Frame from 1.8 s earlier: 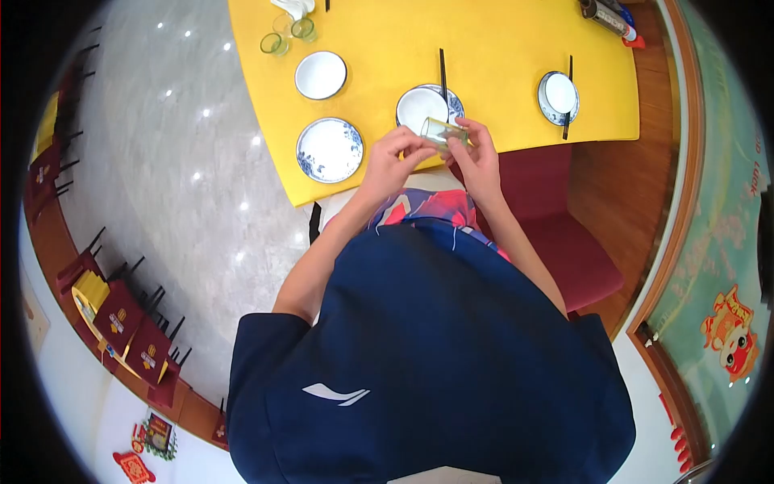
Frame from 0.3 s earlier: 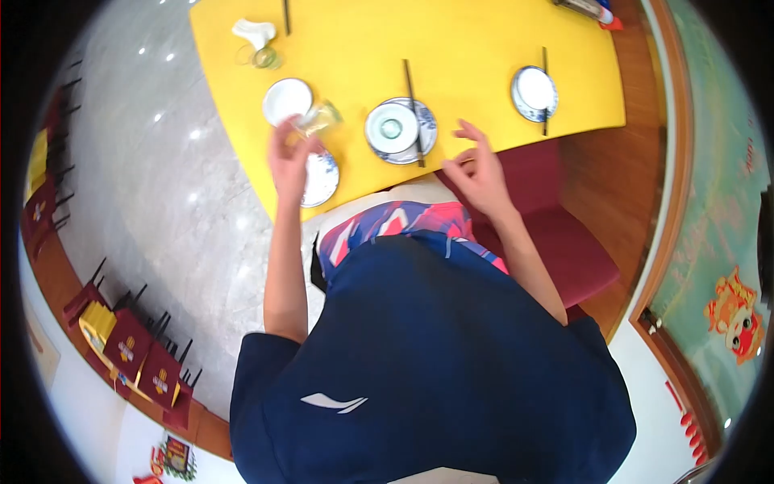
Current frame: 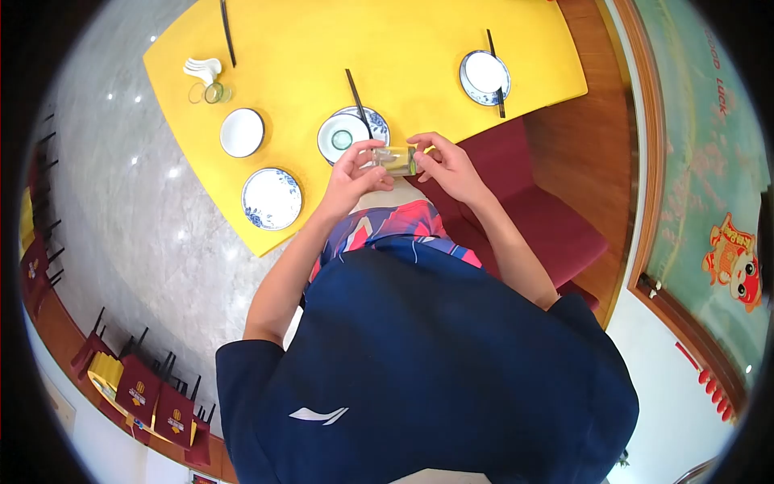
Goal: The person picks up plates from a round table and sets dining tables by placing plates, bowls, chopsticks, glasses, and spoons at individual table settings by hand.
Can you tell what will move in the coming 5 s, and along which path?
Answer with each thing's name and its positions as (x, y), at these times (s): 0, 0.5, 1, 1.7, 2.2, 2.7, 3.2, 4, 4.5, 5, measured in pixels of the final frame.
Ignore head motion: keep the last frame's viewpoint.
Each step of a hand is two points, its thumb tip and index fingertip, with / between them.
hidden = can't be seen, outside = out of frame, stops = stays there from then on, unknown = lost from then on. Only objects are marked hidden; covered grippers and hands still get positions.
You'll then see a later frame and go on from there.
green-tinted drinking glass: (394, 161) (502, 88) (486, 73) stops
blue floral plate: (271, 198) (271, 198) (271, 198) (271, 198) (271, 198) (269, 201) (271, 198) (282, 188) (289, 196) (283, 232)
left hand: (382, 170)/(382, 144) (364, 166)/(354, 136) (274, 215)/(269, 208) (251, 212)/(238, 215) (247, 210)/(245, 214) (244, 213)/(247, 213) (254, 214)/(248, 219) (194, 278)/(195, 274) (110, 211)/(114, 205) (87, 117)/(92, 113)
right hand: (413, 163)/(409, 144) (487, 91)/(502, 83) (482, 75)/(493, 62) (479, 113)/(494, 100) (452, 147)/(460, 135) (431, 219)/(433, 218) (355, 251)/(353, 247) (294, 208)/(301, 205) (287, 219)/(289, 214) (267, 248)/(277, 250)

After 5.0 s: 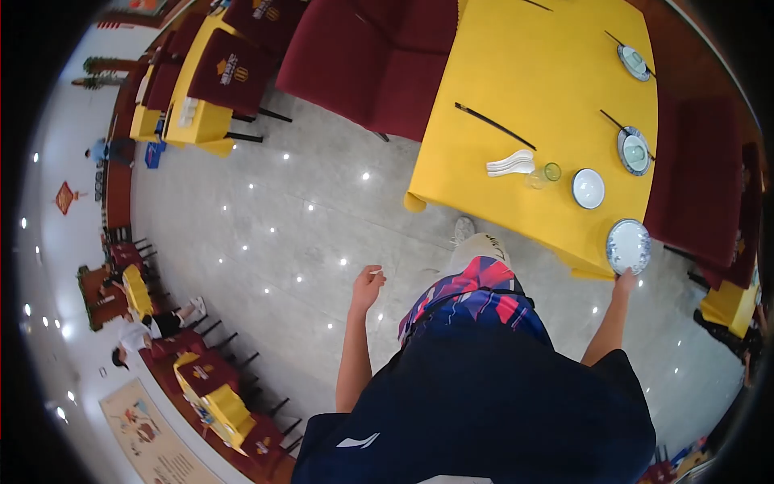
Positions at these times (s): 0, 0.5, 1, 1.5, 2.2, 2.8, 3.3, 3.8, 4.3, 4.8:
blue floral plate: (629, 247) (615, 225) (486, 141) (483, 104) (503, 96) (504, 95) (500, 71) (511, 6) stops
left hand: (381, 272)/(381, 267) (324, 160)/(327, 163) (305, 56)/(292, 42) (300, 57)/(293, 41) outside outside (328, 1)/outside outside outside outside
right hand: (629, 264)/(629, 263) (601, 244)/(599, 238) (478, 157)/(478, 157) (481, 118)/(480, 118) (496, 106)/(494, 110) (495, 102)/(484, 112) (490, 82)/(481, 84) (510, 13)/(505, 14) (506, 13)/(496, 22) (475, 70)/(464, 76)

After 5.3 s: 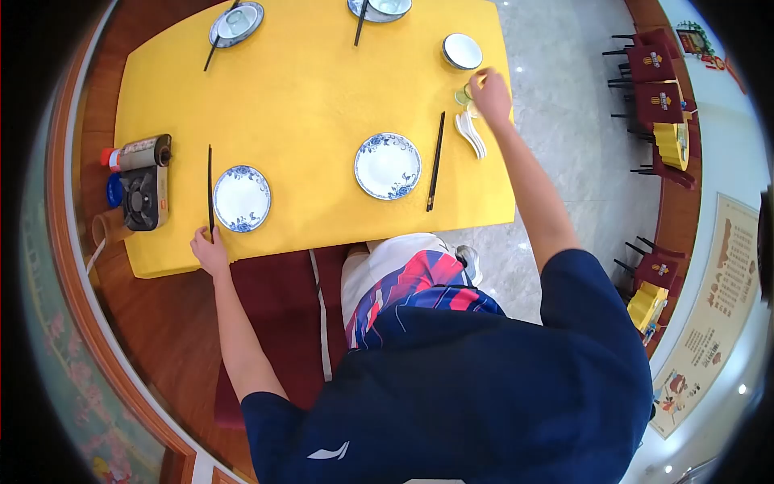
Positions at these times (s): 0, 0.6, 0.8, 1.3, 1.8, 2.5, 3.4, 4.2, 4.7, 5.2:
white bowl with blue rim: (462, 51) (465, 49) (457, 39) (316, 175) (314, 183) (294, 183) (229, 195) stops
white bowl with blue rim: hidden hidden hidden hidden hidden (303, 198) (303, 198) (365, 182) (381, 157) (384, 153)
left hand: (213, 228)/(206, 229) (262, 285)/(262, 279) (282, 241)/(284, 236) (307, 193)/(308, 211) (306, 201)/(308, 218) (282, 205)/(291, 220) (230, 222)/(244, 237) (350, 187)/(345, 200) (362, 158)/(358, 172) (211, 246)/(204, 251)
right hand: (472, 78)/(481, 74) (474, 58)/(478, 68) (466, 43)/(475, 50) (327, 167)/(339, 166) (323, 178)/(336, 175) (302, 169)/(310, 164) (276, 160)/(283, 152) (385, 167)/(390, 167) (400, 146)/(411, 150) (418, 145)/(428, 133)

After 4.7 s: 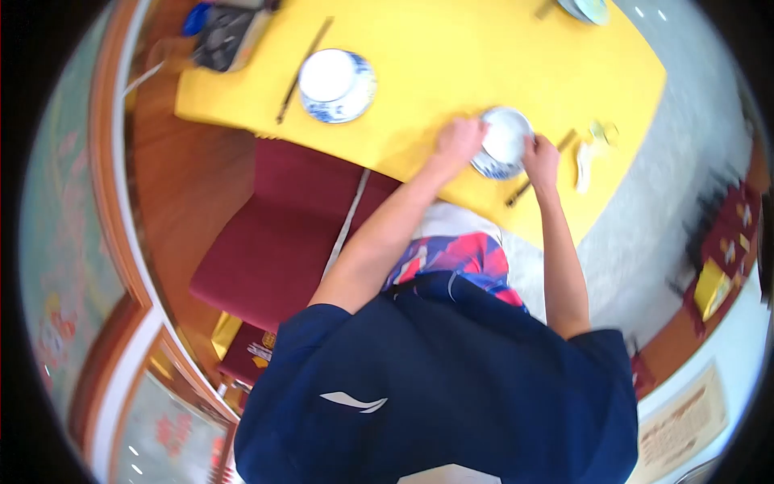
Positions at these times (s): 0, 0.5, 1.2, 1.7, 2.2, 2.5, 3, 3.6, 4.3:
pair of black chopsticks: (304, 69) (299, 72) (292, 76) (306, 116) (409, 113) (396, 111) (408, 115) (370, 79) (396, 81)
left hand: (488, 123)/(474, 132) (278, 118)/(267, 120) (279, 124)/(272, 126) (305, 180)/(306, 182) (382, 175)/(372, 172) (401, 134)/(391, 131) (405, 129)/(396, 127) (350, 141)/(344, 139) (402, 131)/(379, 122)
right hand: (526, 135)/(531, 145) (546, 150)/(559, 144) (513, 150)/(514, 143) (402, 119)/(407, 113) (417, 83)/(418, 89) (383, 118)/(385, 109) (399, 124)/(404, 121) (370, 52)/(374, 60) (388, 59)/(403, 64)

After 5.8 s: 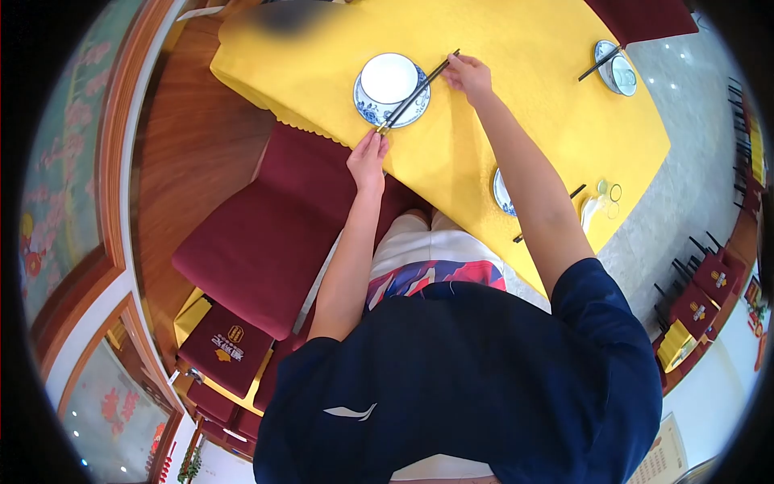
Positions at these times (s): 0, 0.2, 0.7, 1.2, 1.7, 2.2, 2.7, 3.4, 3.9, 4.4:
pair of black chopsticks: (568, 197) (568, 197) (568, 197) (568, 197) (568, 197) (568, 197) (579, 246) (587, 248) (580, 230) (570, 216)
left hand: (376, 136)/(375, 131) (377, 134)/(375, 128) (369, 135)/(374, 131) (376, 133)/(375, 130) (347, 154)/(360, 157) (490, 236)/(488, 239) (491, 230)/(487, 233) (516, 242)/(513, 234) (512, 235)/(512, 235) (505, 232)/(505, 232)
right hand: (447, 58)/(450, 60) (451, 53)/(456, 50) (461, 61)/(462, 52) (453, 59)/(455, 59) (527, 85)/(518, 89) (547, 225)/(545, 234) (546, 209)/(545, 222) (548, 215)/(545, 227) (540, 211)/(539, 222) (545, 204)/(546, 211)

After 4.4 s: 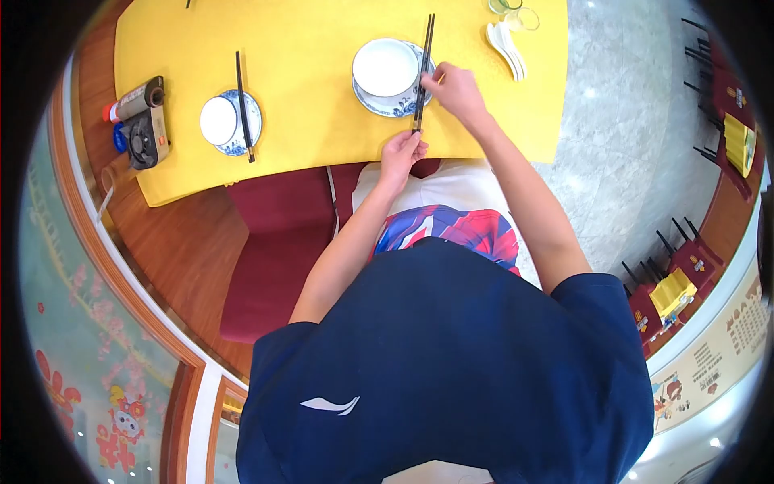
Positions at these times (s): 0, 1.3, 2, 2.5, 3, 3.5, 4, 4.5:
green-tinted drinking glass: (499, 5) (499, 5) (502, 1) outside (306, 140) (199, 134) (212, 127) (210, 128)
left hand: (417, 135)/(422, 133) (396, 132)/(413, 133) (330, 160)/(346, 158) (312, 164)/(316, 156) (301, 157)/(287, 140) (209, 133)/(191, 134) (221, 127)/(202, 125) (237, 152)/(212, 149)
right hand: (423, 77)/(438, 82) (426, 18)/(429, 11) (499, 4)/outside (444, 6)/outside (315, 162)/(308, 130) (428, 119)/(423, 112) (456, 135)/(451, 133) (524, 25)/(514, 2)

